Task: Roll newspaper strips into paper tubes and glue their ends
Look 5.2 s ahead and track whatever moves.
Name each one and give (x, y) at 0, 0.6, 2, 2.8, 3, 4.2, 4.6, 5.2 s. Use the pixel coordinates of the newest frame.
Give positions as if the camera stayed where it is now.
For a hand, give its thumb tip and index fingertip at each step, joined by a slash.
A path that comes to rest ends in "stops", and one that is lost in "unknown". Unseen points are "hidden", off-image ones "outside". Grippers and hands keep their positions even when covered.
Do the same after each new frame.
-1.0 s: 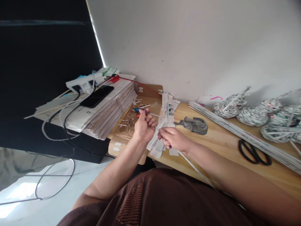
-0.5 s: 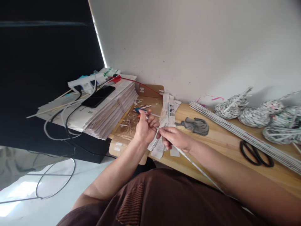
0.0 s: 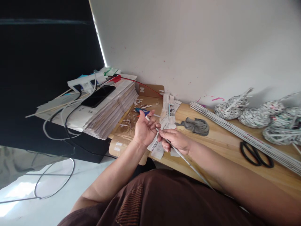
rolled paper tube: (180, 154) (178, 155) (177, 152) (169, 148) (165, 149) (159, 147) (158, 147) (156, 144)
blue hot glue gun: (143, 112) (143, 112) (143, 112) (143, 112) (143, 112) (148, 104) (152, 106) (153, 114)
left hand: (141, 110)/(154, 112) (143, 113)/(158, 110) (152, 123)/(151, 121) (148, 122)/(146, 122) (146, 124)/(144, 124) (130, 123)/(130, 122) (131, 118)/(129, 117) (134, 114)/(133, 112)
right hand: (158, 130)/(159, 141) (155, 124)/(155, 124) (159, 133)/(161, 142) (146, 122)/(150, 121) (140, 119)/(143, 122) (145, 107)/(146, 110) (150, 113)/(150, 115) (149, 125)/(151, 120)

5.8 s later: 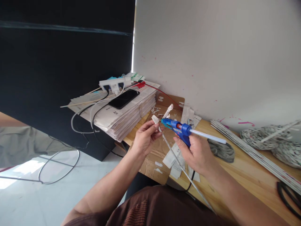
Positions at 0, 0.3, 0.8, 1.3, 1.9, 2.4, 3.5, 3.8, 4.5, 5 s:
rolled paper tube: (179, 161) (179, 161) (178, 162) (178, 162) (176, 166) (186, 167) (202, 171) (213, 183) (213, 182) (215, 179)
blue hot glue gun: (180, 129) (178, 131) (178, 130) (181, 126) (164, 119) (162, 123) stops
left hand: (159, 125)/(156, 122) (158, 125)/(156, 122) (158, 125)/(156, 123) (156, 125)/(154, 123) (153, 129)/(151, 126) (158, 129)/(158, 127) (174, 134)/(171, 134) (176, 135)/(176, 134) (177, 131)/(181, 134) (181, 133)/(185, 135)
right hand: (176, 138)/(174, 132) (175, 141)/(174, 134) (174, 140)/(176, 134) (176, 134)/(177, 131) (161, 119)/(163, 130) (166, 138)/(166, 145) (185, 153)/(187, 160) (188, 150)/(186, 162) (194, 157)/(191, 165) (195, 159)/(196, 164)

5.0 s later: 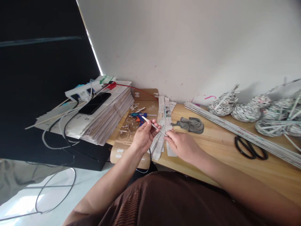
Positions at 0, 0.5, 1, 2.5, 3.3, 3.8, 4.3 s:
rolled paper tube: (181, 149) (185, 156) (184, 152) (178, 149) (178, 148) (180, 149) (179, 151)

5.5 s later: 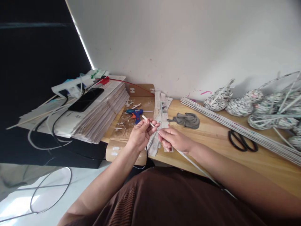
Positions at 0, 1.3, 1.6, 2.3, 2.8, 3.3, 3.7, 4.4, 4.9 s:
rolled paper tube: (182, 154) (177, 146) (177, 146) (209, 126) (239, 126) hidden hidden hidden hidden
left hand: (149, 120)/(151, 120) (152, 121)/(153, 121) (159, 124)/(159, 122) (153, 135)/(152, 129) (138, 136)/(143, 130) (142, 146)/(139, 131) (133, 140)/(133, 128) (165, 129)/(165, 132) (188, 124)/(192, 118)
right hand: (159, 130)/(162, 140) (166, 133)/(167, 143) (166, 136)/(168, 144) (202, 123)/(200, 126) (208, 117)/(206, 116) (194, 122)/(193, 116) (193, 123)/(193, 123) stops

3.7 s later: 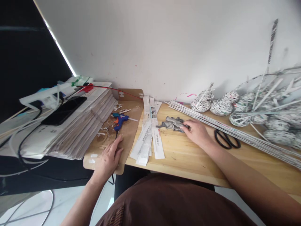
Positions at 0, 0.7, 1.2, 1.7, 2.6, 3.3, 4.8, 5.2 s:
grey cloth: (174, 124) (176, 124) (180, 124) (180, 124) (179, 121) stops
long newspaper strip: (155, 127) (155, 127) (155, 127) (155, 127) (155, 127) (156, 122) (126, 155) (129, 165)
left hand: (122, 150)/(121, 137) (154, 136)/(154, 139) (177, 127)/(180, 121) (175, 124)/(173, 122) (145, 143)/(146, 144) (148, 138)/(148, 133) unknown
right hand: (182, 126)/(182, 126) (183, 126)/(185, 127) (183, 126)/(184, 125) (184, 126)/(182, 126) (174, 132)/(174, 129) (164, 126)/(162, 134) (176, 115)/(173, 116) (176, 115)/(173, 117)

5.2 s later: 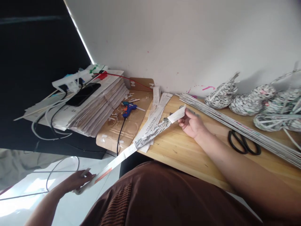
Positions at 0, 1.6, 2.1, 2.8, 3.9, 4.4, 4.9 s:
long newspaper strip: (132, 149) (139, 146) (140, 145) (152, 138) (153, 139) (142, 141) (143, 144)
right hand: (185, 109)/(182, 110) (184, 108)/(182, 110) (184, 109)/(182, 109) (185, 107)/(181, 112) (179, 110)/(178, 112) (179, 110)/(178, 114) (178, 111)/(176, 115)

